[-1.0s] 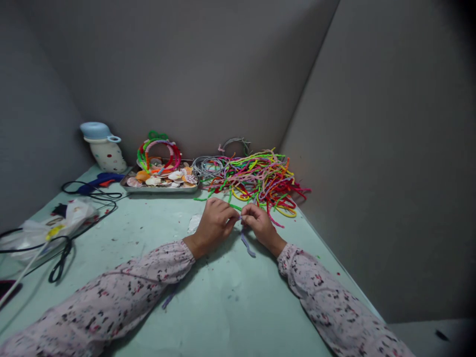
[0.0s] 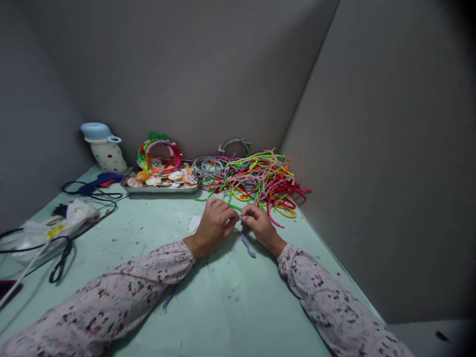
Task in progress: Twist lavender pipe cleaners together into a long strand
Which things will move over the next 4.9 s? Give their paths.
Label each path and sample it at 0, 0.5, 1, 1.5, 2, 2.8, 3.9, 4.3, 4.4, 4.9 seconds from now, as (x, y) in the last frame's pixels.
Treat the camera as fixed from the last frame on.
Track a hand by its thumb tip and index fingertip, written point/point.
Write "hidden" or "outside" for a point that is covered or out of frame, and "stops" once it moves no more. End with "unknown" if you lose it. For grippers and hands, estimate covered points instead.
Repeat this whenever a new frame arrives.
lavender pipe cleaner strand: (240, 216) (242, 212) (247, 209) (244, 213) (244, 213) (239, 216) stops
left hand: (236, 218)/(238, 219) (234, 214)/(235, 202) (246, 225)/(251, 227) (244, 213)/(243, 220) (243, 213)/(245, 220) (238, 216)/(239, 218) stops
right hand: (243, 219)/(243, 218) (250, 212)/(249, 212) (254, 208)/(253, 208) (250, 212)/(249, 212) (249, 214)/(248, 214) (244, 217)/(243, 217) (243, 218)/(241, 218) stops

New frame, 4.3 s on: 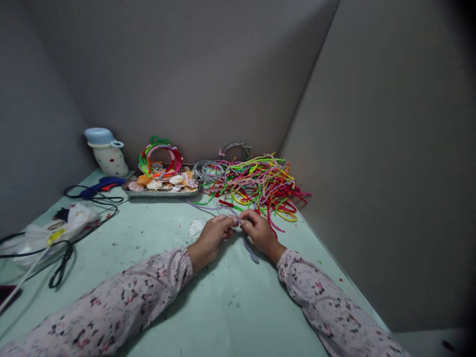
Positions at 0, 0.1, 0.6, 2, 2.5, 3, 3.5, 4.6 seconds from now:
lavender pipe cleaner strand: (238, 219) (238, 219) (237, 219) (235, 215) (235, 210) (240, 215) stops
left hand: (237, 222)/(237, 223) (236, 222)/(236, 224) (236, 220)/(236, 222) (218, 210)/(218, 212) (219, 208)/(217, 208) (240, 217)/(240, 214) (240, 219)/(240, 224) (239, 219)/(239, 220)

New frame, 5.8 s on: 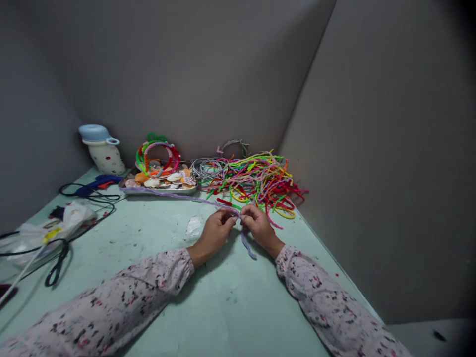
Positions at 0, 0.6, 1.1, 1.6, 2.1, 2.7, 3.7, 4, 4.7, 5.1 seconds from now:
left hand: (236, 217)/(238, 215) (236, 218)/(240, 218) (236, 218)/(241, 217) (237, 217)/(241, 218) (238, 217)/(241, 216) (238, 217)/(241, 218) (237, 219)/(239, 218) (240, 218)/(238, 213) (236, 211)/(238, 222) (235, 214)/(235, 224)

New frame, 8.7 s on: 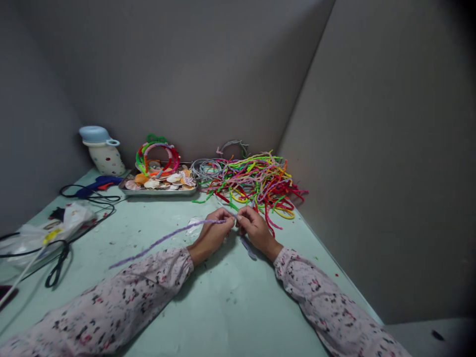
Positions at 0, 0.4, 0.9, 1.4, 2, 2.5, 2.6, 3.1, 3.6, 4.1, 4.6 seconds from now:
right hand: (239, 217)/(238, 219) (239, 217)/(239, 220) (240, 217)/(240, 219) (241, 216)/(241, 219) (241, 216)/(243, 219) (241, 216)/(243, 219) (241, 216)/(243, 220) (244, 212)/(245, 215) (246, 210)/(246, 213) (241, 214)/(242, 217) (240, 217)/(240, 220)

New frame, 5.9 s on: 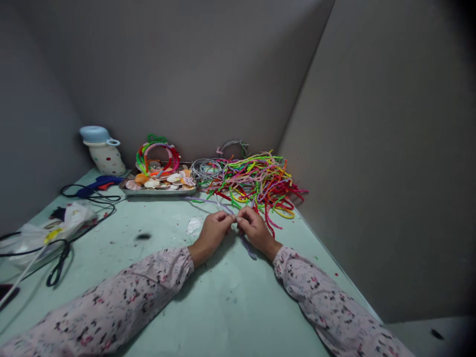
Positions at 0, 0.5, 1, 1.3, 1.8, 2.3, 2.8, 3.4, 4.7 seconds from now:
left hand: (234, 216)/(230, 227) (234, 216)/(230, 226) (235, 215)/(231, 225) (234, 216)/(230, 225) (234, 216)/(229, 225) (234, 215)/(230, 224) (235, 216)/(231, 224) (235, 217)/(231, 224) (215, 200)/(218, 213)

